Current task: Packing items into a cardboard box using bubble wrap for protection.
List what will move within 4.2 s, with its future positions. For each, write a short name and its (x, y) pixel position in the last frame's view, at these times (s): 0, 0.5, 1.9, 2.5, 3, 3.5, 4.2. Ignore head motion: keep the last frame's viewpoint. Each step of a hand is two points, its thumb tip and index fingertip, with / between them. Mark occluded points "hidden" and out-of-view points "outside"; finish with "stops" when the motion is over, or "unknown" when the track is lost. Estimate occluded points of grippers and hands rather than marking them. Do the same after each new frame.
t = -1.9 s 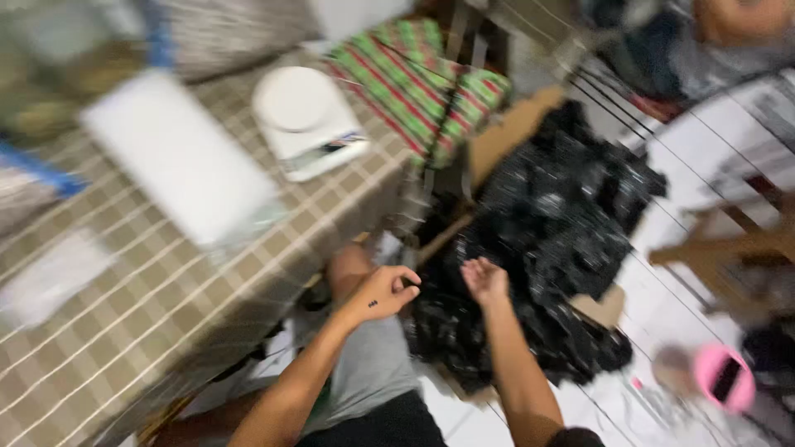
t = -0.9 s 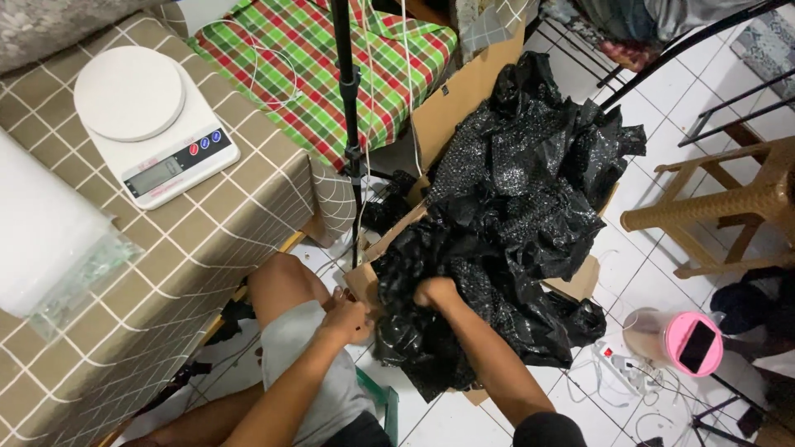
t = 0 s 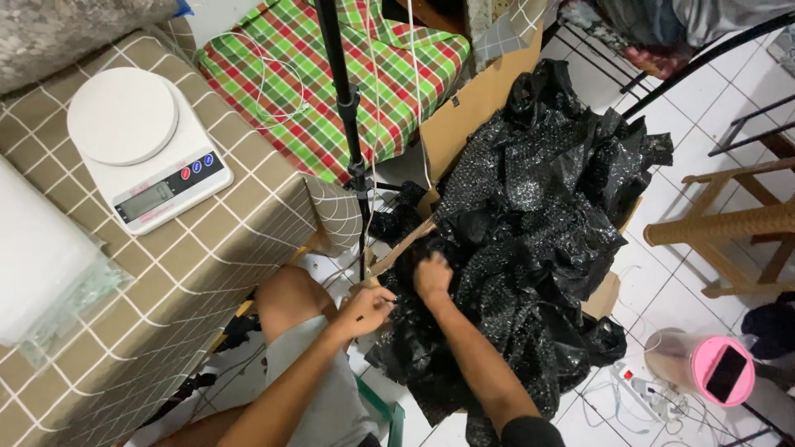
black plastic bag: (425, 263) (411, 276) outside outside outside outside outside
left hand: (394, 305)/(396, 300) (372, 296)/(376, 277) outside outside outside outside outside
right hand: (423, 271)/(429, 264) (419, 253)/(419, 238) outside outside outside outside outside

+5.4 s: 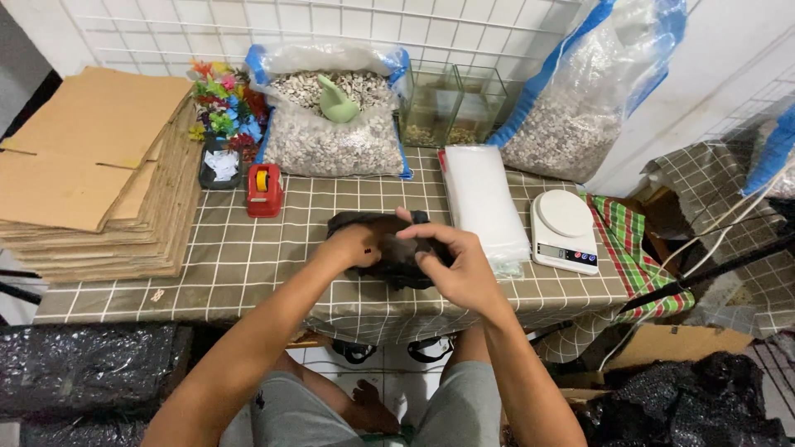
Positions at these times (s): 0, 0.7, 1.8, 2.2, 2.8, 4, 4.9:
black plastic bag: (388, 248) (378, 253) (386, 248) (392, 256) (392, 232) (397, 237) (378, 251)
left hand: (389, 253)/(385, 239) (367, 279)/(360, 260) (382, 269)/(379, 244) (390, 273)/(395, 239) (325, 171)/(323, 146) (386, 212)/(390, 236) (369, 232)/(362, 225)
right hand: (416, 255)/(393, 230) (398, 282)/(399, 240) (388, 267)/(396, 237) (404, 242)/(404, 208) (465, 176)/(458, 159) (400, 214)/(430, 179) (383, 247)/(386, 236)

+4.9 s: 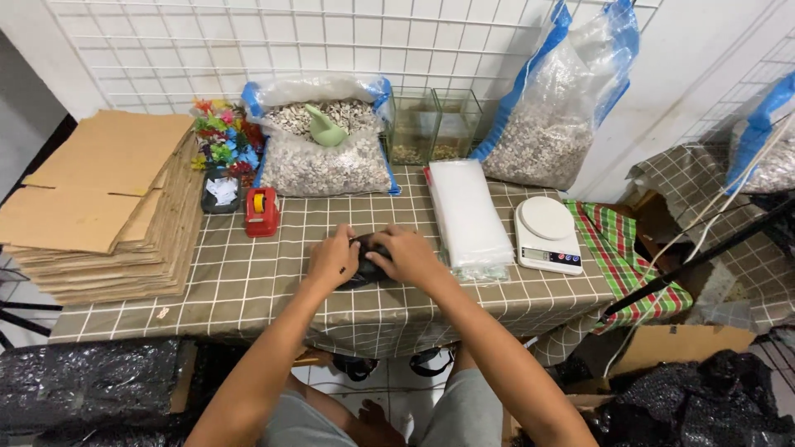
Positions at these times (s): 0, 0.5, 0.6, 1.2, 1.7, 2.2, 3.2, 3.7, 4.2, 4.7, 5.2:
black plastic bag: (366, 261) (374, 252) (375, 251) (372, 252) (361, 231) (356, 220) (359, 229) stops
left hand: (358, 243)/(351, 237) (361, 246)/(354, 259) (361, 245)/(353, 262) (353, 242)/(354, 238) (336, 221)/(343, 215) (334, 242)/(339, 238) (357, 228)/(352, 214) (350, 226)/(344, 208) (351, 226)/(344, 208) (348, 228)/(341, 212) (344, 224)/(336, 208)
right hand: (370, 256)/(373, 245) (384, 237)/(395, 241) (383, 238)/(396, 243) (385, 237)/(388, 239) (396, 214)/(393, 207) (392, 238)/(393, 235) (367, 233)/(366, 210) (368, 232)/(367, 209) (368, 232)/(368, 209) (374, 232)/(373, 203) (388, 245)/(394, 214)

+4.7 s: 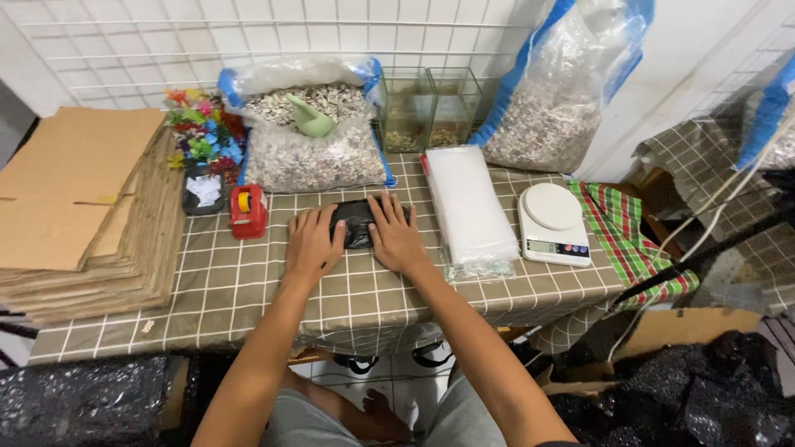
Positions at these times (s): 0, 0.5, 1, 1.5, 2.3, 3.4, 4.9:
left hand: (342, 223)/(335, 206) (338, 220)/(328, 202) (277, 277)/(238, 263) (292, 309)/(250, 289) (427, 257)/(426, 255) (397, 283)/(385, 261) (325, 257)/(319, 244)
right hand: (371, 227)/(368, 196) (386, 242)/(391, 208) (380, 266)/(392, 233) (378, 283)/(393, 249) (565, 265)/(590, 248) (585, 283)/(612, 272) (384, 250)/(384, 240)

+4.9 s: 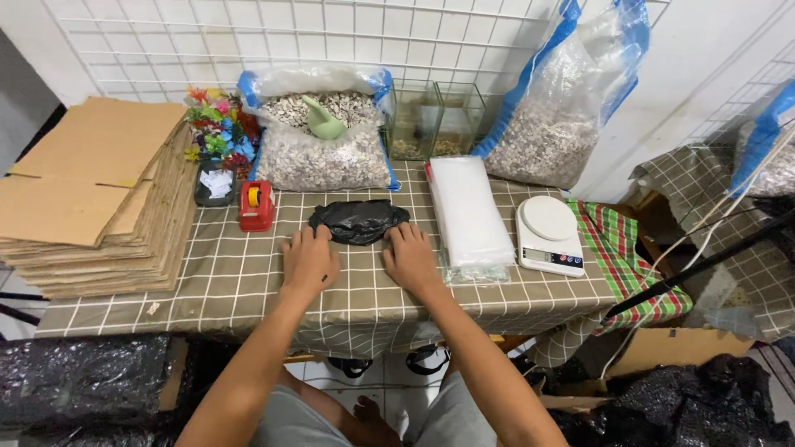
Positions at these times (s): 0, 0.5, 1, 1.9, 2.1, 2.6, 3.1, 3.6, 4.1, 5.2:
brown cardboard box: (98, 162) (98, 162) (98, 162) (53, 165) (43, 138) (211, 196) (365, 233) (386, 238) (388, 243) (380, 243)
left hand: (331, 253)/(326, 241) (331, 234)/(322, 237) (158, 180)/(118, 160) (78, 172)/(82, 190) outside (41, 78)/(95, 123) (278, 191)/(297, 179) (343, 231)/(357, 227) (343, 228)/(341, 208) (333, 229)/(337, 203)
right hand: (388, 249)/(388, 240) (374, 271)/(369, 262) (375, 275)/(368, 274) (369, 284)/(366, 281) (369, 279)/(365, 276) (314, 307)/(383, 208) (398, 260)/(442, 201) (412, 250)/(414, 233) (430, 240)/(424, 211) (436, 231)/(437, 202)

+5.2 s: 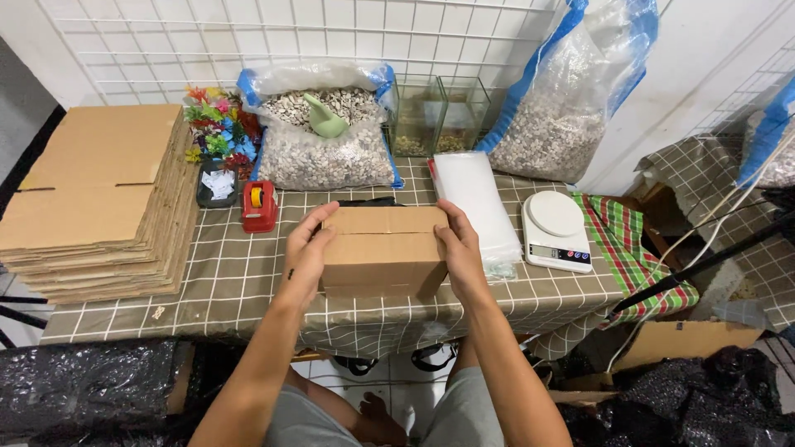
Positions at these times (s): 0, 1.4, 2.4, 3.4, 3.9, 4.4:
left hand: (335, 232)/(339, 206) (324, 226)/(332, 201) (320, 226)/(322, 194) (322, 233)/(324, 195) (291, 209)/(299, 189) (328, 228)/(321, 212)
right hand: (440, 232)/(440, 202) (415, 245)/(428, 218) (414, 243)/(427, 217) (419, 236)/(428, 219) stops

